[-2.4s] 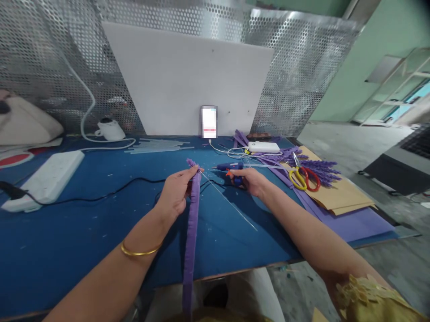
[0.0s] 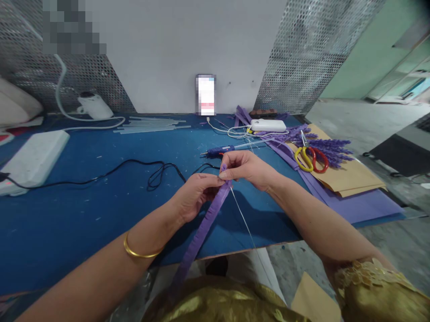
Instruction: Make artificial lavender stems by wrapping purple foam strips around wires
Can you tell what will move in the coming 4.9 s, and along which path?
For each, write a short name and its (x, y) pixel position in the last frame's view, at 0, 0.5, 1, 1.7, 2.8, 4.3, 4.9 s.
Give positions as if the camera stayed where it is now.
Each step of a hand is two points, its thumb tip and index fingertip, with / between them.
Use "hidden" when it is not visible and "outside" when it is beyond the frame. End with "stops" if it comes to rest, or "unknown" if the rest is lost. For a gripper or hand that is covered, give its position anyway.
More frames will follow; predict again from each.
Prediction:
left hand: (228, 182)/(227, 187) (228, 183)/(227, 187) (228, 175)/(228, 178) (229, 179)/(231, 182) stops
right hand: (217, 178)/(226, 174) (215, 175)/(221, 173) (220, 168)/(217, 164) (225, 165)/(222, 163) (219, 177)/(225, 173) (226, 174)/(228, 168) (220, 177)/(229, 171)

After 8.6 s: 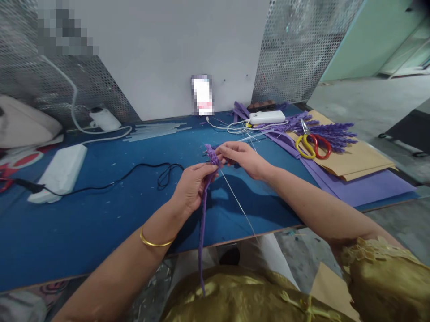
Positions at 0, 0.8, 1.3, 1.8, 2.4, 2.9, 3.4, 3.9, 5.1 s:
purple foam strip on wire stem: (207, 184) (200, 187) (201, 188) (203, 184) (203, 181) (204, 182) (206, 184) (204, 184) (190, 181)
blue hot glue gun: (217, 150) (217, 150) (217, 150) (217, 150) (217, 150) (225, 149) (225, 151) (240, 132) (218, 157)
left hand: (222, 166)/(220, 167) (214, 159)/(210, 159) (208, 152)/(209, 157) (211, 154)/(212, 158) (210, 153)/(210, 158) (213, 156)/(212, 160) (215, 157)/(216, 161) (213, 154)/(214, 160) (190, 142)/(191, 145)
right hand: (215, 150)/(217, 157) (213, 173)/(216, 176) (213, 173)/(216, 177) (214, 170)/(216, 174) (214, 168)/(216, 171) (231, 142)/(238, 148) (229, 148)/(235, 155) (232, 135)/(235, 136) (215, 165)/(225, 163)

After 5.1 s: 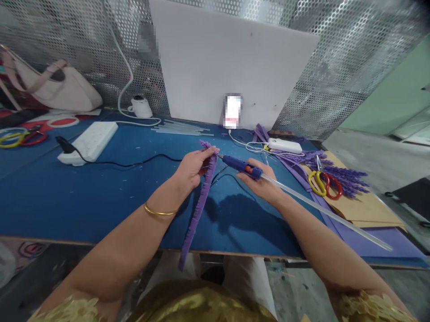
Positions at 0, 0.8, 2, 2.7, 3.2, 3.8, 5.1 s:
purple foam strip on wire stem: (208, 182) (208, 180) (206, 180) (206, 180) (205, 180) (205, 179) (228, 191)
left hand: (219, 147)/(217, 150) (218, 147)/(218, 150) (219, 147)/(217, 149) (218, 147)/(217, 150) (218, 147)/(216, 149) (216, 147)/(214, 148) (245, 171)/(242, 173)
right hand: (236, 173)/(244, 175) (235, 173)/(245, 176) (234, 176)/(246, 178) (233, 178)/(244, 179) (231, 181)/(243, 181) (234, 178)/(246, 178) (244, 162)/(237, 164)

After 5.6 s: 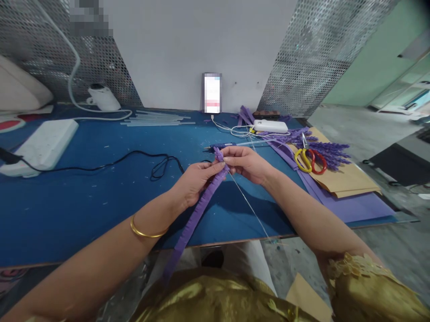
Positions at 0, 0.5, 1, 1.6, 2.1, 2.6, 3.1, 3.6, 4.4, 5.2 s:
left hand: (231, 164)/(228, 170) (232, 173)/(231, 175) (229, 179)/(228, 182) (230, 181)/(228, 181) (231, 178)/(228, 179) (227, 172)/(225, 174) (227, 168)/(225, 171) (229, 171)/(231, 175) stops
right hand: (222, 162)/(219, 160) (225, 163)/(220, 162) (220, 173)/(228, 170) (217, 171)/(227, 168) (219, 170)/(229, 167) (220, 163)/(223, 163) (225, 163)/(222, 159) (229, 162)/(225, 158) (222, 166)/(229, 162) (220, 167)/(228, 166)

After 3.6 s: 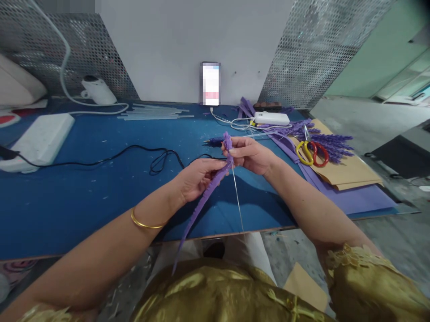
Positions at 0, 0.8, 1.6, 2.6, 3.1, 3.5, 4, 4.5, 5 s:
purple foam strip on wire stem: (218, 178) (216, 176) (215, 177) (216, 176) (216, 179) (218, 175) (201, 166) (197, 166) (197, 167)
left hand: (228, 164)/(230, 168) (229, 164)/(226, 168) (227, 166)/(228, 169) (225, 167)/(228, 170) (227, 170)/(227, 171) (228, 166)/(226, 167) (217, 152)/(211, 154) (216, 146)/(208, 150) (213, 141)/(208, 146)
right hand: (228, 154)/(224, 151) (220, 159)/(228, 155) (219, 160)/(228, 159) (226, 156)/(223, 153) (222, 164)/(229, 160) (217, 158)/(228, 155) (219, 141)/(222, 151) (214, 160)/(216, 163) (215, 156)/(216, 159)

